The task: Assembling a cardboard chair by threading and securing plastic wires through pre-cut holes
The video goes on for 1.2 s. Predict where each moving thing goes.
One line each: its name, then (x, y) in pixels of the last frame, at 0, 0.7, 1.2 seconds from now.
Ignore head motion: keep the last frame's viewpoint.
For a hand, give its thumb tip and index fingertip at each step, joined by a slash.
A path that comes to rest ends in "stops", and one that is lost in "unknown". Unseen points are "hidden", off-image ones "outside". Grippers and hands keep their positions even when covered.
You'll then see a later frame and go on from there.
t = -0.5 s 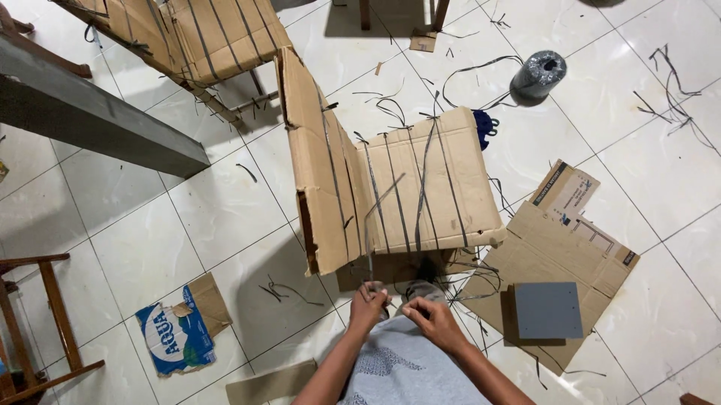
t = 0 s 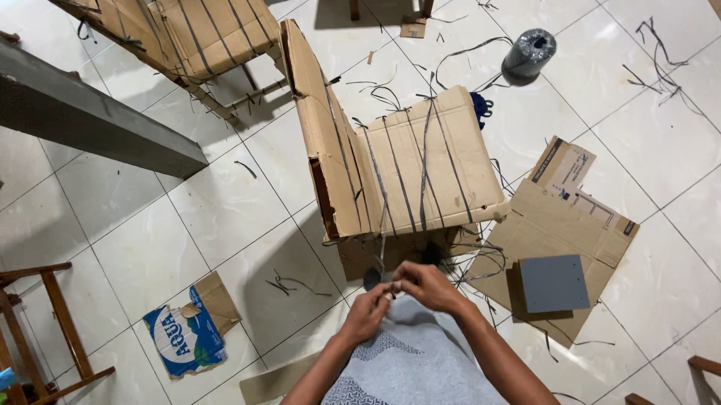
black plastic wire strand: (385, 281) (356, 233) (325, 101)
left hand: (388, 300)/(397, 293) (319, 253)/(326, 257) (278, 130)/(287, 134)
right hand: (398, 286)/(397, 286) (401, 232)/(402, 238) (364, 129)/(363, 137)

